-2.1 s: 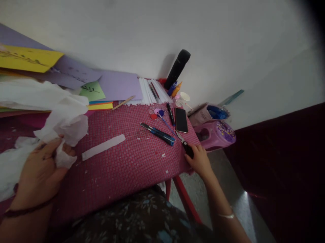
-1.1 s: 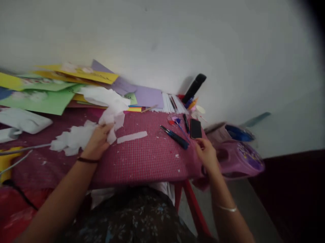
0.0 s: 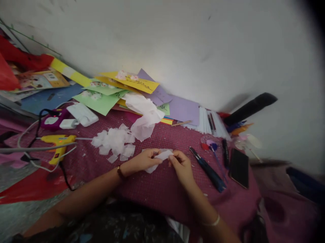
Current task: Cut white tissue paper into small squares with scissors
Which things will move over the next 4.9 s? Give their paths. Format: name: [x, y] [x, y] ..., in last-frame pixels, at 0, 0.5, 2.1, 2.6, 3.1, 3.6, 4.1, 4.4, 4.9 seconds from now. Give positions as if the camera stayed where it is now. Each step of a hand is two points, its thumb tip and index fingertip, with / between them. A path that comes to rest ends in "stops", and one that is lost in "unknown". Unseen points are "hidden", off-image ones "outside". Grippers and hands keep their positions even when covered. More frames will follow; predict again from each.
black-handled scissors: [258, 219] [258, 219] [268, 235] outside [178, 194] [175, 194] [154, 191] [140, 187] [123, 178]
folded white tissue strip: [161, 157] [157, 138] [161, 148] [164, 148] [138, 159] [141, 160] [137, 164] [130, 165] [116, 160]
left hand: [162, 162]/[164, 160] [165, 140]/[161, 140] [167, 149]/[167, 149] [169, 146]/[166, 143] [138, 151]/[135, 150] [148, 159]/[143, 158] [142, 159]/[139, 166] [136, 159]/[131, 167] [121, 159]/[121, 160]
right hand: [169, 155]/[169, 159] [241, 206]/[240, 201] [250, 239]/[263, 240] [259, 240]/[259, 220] [163, 217]/[164, 179] [164, 216]/[161, 183] [157, 212]/[154, 183] [147, 207]/[145, 179] [137, 195]/[134, 173]

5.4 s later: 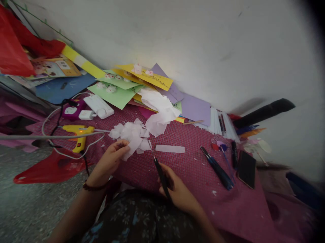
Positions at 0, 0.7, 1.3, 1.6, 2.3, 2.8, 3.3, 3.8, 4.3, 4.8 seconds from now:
black-handled scissors: [158, 168] [154, 173] [157, 170] [155, 173] [157, 169] [154, 173] [152, 172] [176, 168] [188, 166] [191, 169]
folded white tissue strip: [131, 148] [137, 155] [134, 146] [135, 145] [140, 149] [134, 146] [136, 151] hidden hidden hidden
left hand: [131, 148]/[128, 149] [140, 153]/[135, 155] [134, 149]/[129, 150] [135, 149]/[132, 151] [138, 153]/[135, 155] [136, 149]/[134, 139] [142, 153]/[141, 140] [132, 143]/[132, 140] [161, 146]/[163, 144] [134, 133]/[135, 126]
right hand: [160, 192]/[156, 164] [157, 195]/[150, 170] [160, 202]/[154, 166] [160, 203]/[152, 170] [158, 191]/[153, 168] [157, 200]/[151, 169] [153, 191]/[147, 172] [188, 176]/[165, 168] [197, 173]/[181, 168] [197, 175]/[184, 171]

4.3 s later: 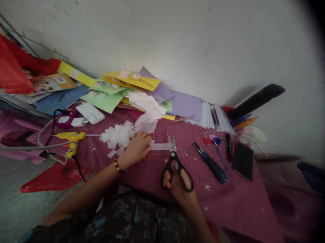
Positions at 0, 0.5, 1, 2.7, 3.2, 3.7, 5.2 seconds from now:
black-handled scissors: [174, 162] [177, 165] [177, 166] [182, 167] [182, 173] [174, 175] [134, 174]
long flat white tissue strip: [162, 146] [162, 146] [162, 146] [162, 146] [166, 147] [152, 141] [112, 146]
left hand: [150, 145]/[153, 143] [121, 134]/[121, 128] [125, 168]/[123, 169] [143, 139]/[144, 138] [162, 147]/[162, 144] [154, 145]/[152, 145] [107, 154]/[105, 156]
right hand: [182, 168]/[168, 164] [183, 170]/[171, 167] [182, 170]/[170, 167] [186, 180]/[177, 168] [185, 192]/[176, 173] [181, 192]/[168, 174] [133, 194]/[131, 174]

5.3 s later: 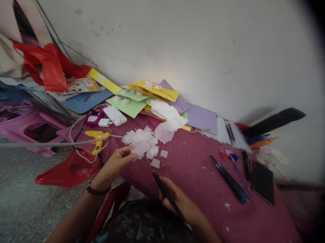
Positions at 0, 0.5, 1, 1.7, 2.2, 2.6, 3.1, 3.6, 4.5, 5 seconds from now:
black-handled scissors: [159, 182] [158, 179] [162, 176] [161, 180] [161, 180] [159, 182] [160, 180] [162, 179] [161, 181] [159, 178]
long flat white tissue strip: [140, 150] [144, 155] [143, 155] [138, 150] [136, 150] [140, 159] [144, 159] stops
left hand: [138, 156]/[134, 158] [145, 160]/[140, 163] [140, 157]/[135, 160] [140, 154]/[133, 159] [138, 153]/[131, 159] [144, 158]/[138, 164] [149, 160]/[142, 165] [148, 158]/[144, 159] [147, 157]/[142, 159] [147, 155]/[143, 158]
right hand: [160, 201]/[154, 180] [160, 197]/[154, 179] [162, 196]/[158, 176] [161, 200]/[155, 180] [161, 201]/[156, 182] [161, 203]/[154, 183] [161, 197]/[155, 181] [162, 191]/[158, 181] [162, 200]/[155, 183] [160, 193]/[155, 182]

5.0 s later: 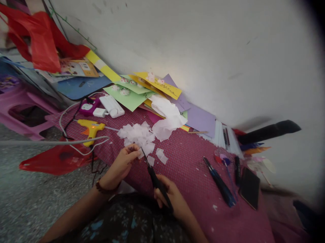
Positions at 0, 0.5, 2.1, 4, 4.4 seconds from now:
black-handled scissors: [153, 176] hidden [189, 202] [266, 226] [266, 226]
left hand: [143, 153]/[138, 155] [138, 144]/[136, 139] [167, 151]/[162, 150] unknown

